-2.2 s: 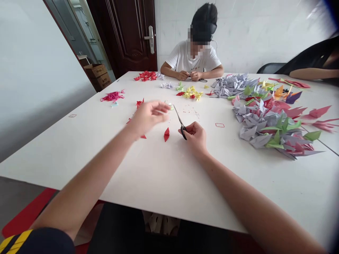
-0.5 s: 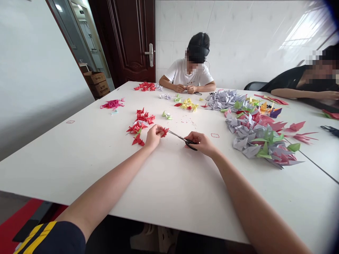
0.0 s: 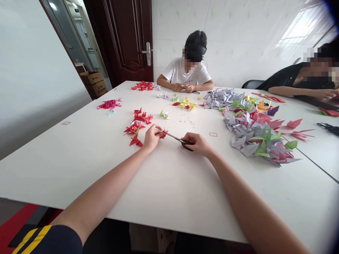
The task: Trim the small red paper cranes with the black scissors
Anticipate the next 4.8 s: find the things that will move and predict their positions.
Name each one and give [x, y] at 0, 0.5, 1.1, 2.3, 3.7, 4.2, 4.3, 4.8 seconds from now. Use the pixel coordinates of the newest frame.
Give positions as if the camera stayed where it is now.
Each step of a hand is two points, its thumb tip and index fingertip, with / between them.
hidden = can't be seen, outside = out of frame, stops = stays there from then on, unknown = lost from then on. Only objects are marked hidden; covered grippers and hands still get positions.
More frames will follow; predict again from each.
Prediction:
right hand: [184, 146]/[183, 143] [182, 147]/[181, 144] [179, 148]/[179, 145] [177, 148]/[180, 145] [182, 146]/[182, 143] stops

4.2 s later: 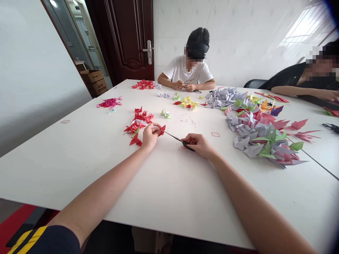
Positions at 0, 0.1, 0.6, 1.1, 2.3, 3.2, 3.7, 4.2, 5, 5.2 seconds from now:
black scissors: [183, 142] [182, 141] [182, 141] [181, 141] [185, 134] [183, 138] [187, 132] [196, 127] [188, 131] [188, 131]
small red paper crane: [162, 131] [162, 130] [162, 129] [161, 129] [159, 129] [159, 128] [165, 118] [187, 105] [187, 111] [187, 111]
left hand: [162, 130]/[160, 128] [163, 130]/[160, 129] [163, 129]/[159, 128] [163, 129]/[158, 129] [160, 130]/[158, 129] [159, 127]/[161, 125] [156, 122]/[157, 123] [155, 121]/[157, 125] [164, 137]/[168, 136] [153, 142]/[158, 139]
right hand: [183, 145]/[183, 143] [183, 145]/[183, 143] [182, 144]/[182, 142] [181, 146]/[181, 143] [184, 140]/[186, 137] [187, 142]/[184, 137] [190, 137]/[188, 133] [191, 130]/[199, 131] [187, 136]/[191, 134] [186, 136]/[190, 134]

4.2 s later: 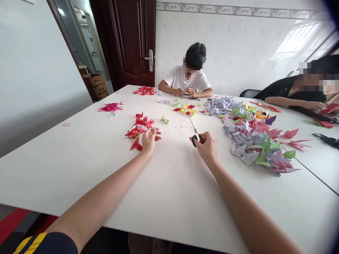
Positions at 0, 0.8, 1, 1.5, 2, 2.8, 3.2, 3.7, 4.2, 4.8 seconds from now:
black scissors: [196, 134] [188, 138] [188, 137] [187, 138] [187, 139] [186, 139] [186, 139] [185, 140] [181, 143] [179, 144]
small red paper crane: [139, 147] [139, 147] [139, 147] hidden hidden [164, 139] [167, 138] [167, 141] [160, 137] [158, 133]
left hand: [157, 127]/[159, 130] [165, 142]/[169, 142] [154, 147]/[159, 144] [148, 153]/[152, 151] [158, 146]/[166, 147] [165, 138]/[165, 138] [167, 142]/[167, 142] [167, 145]/[170, 139] [161, 138]/[164, 133] [158, 133]/[159, 131]
right hand: [191, 137]/[199, 138] [187, 142]/[191, 140] [187, 142]/[190, 140] [187, 143]/[189, 140] [187, 143]/[189, 140] [187, 144]/[188, 141] [186, 144]/[188, 141] [185, 144]/[187, 142] [182, 149]/[183, 146] [182, 150]/[182, 147]

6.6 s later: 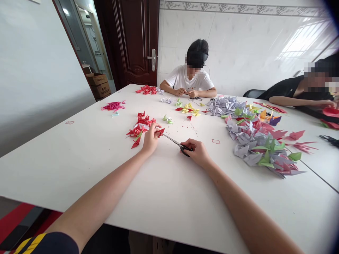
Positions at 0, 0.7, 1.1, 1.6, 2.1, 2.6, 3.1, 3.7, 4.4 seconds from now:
small red paper crane: [160, 132] [162, 130] [162, 131] [161, 132] [162, 132] [163, 132] [166, 133] [167, 134] [169, 135]
left hand: [158, 133]/[161, 129] [162, 131]/[159, 129] [162, 131]/[160, 129] [161, 131]/[161, 131] [163, 131]/[161, 130] [164, 132]/[162, 131] [168, 133]/[164, 129] stops

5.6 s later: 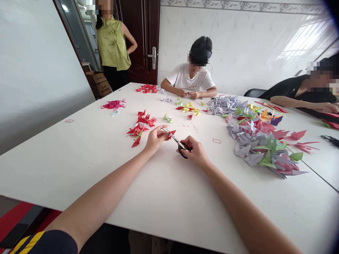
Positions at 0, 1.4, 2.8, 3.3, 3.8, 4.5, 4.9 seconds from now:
black scissors: [179, 144] [188, 132] [187, 136] [187, 135] [187, 136] [187, 136] [189, 132]
small red paper crane: [170, 135] [167, 126] [165, 126] [167, 126] [166, 126] [166, 126] [168, 129]
left hand: [172, 134]/[168, 126] [168, 125]/[168, 124] [167, 122]/[165, 123] stops
right hand: [179, 150]/[182, 145] [190, 137]/[190, 134] [188, 140]/[187, 136] [188, 140]/[188, 136] [187, 140]/[188, 137] [187, 141]/[188, 137] [191, 137]/[189, 133]

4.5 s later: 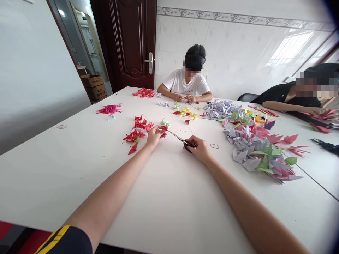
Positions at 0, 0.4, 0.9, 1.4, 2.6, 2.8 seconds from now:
black scissors: [185, 142] [187, 138] [201, 134] [187, 143] [197, 129] [196, 132]
small red paper crane: [163, 131] [165, 134] [170, 138] [164, 132] [188, 108] [187, 115]
left hand: [166, 129]/[165, 130] [164, 129]/[163, 126] [174, 141]/[173, 139] [167, 128]/[165, 130] [163, 126]/[163, 129] [163, 126]/[163, 129]
right hand: [185, 147]/[185, 143] [189, 143]/[187, 139] [197, 138]/[201, 135] [189, 148]/[188, 144] [198, 136]/[200, 133] [195, 137]/[199, 136]

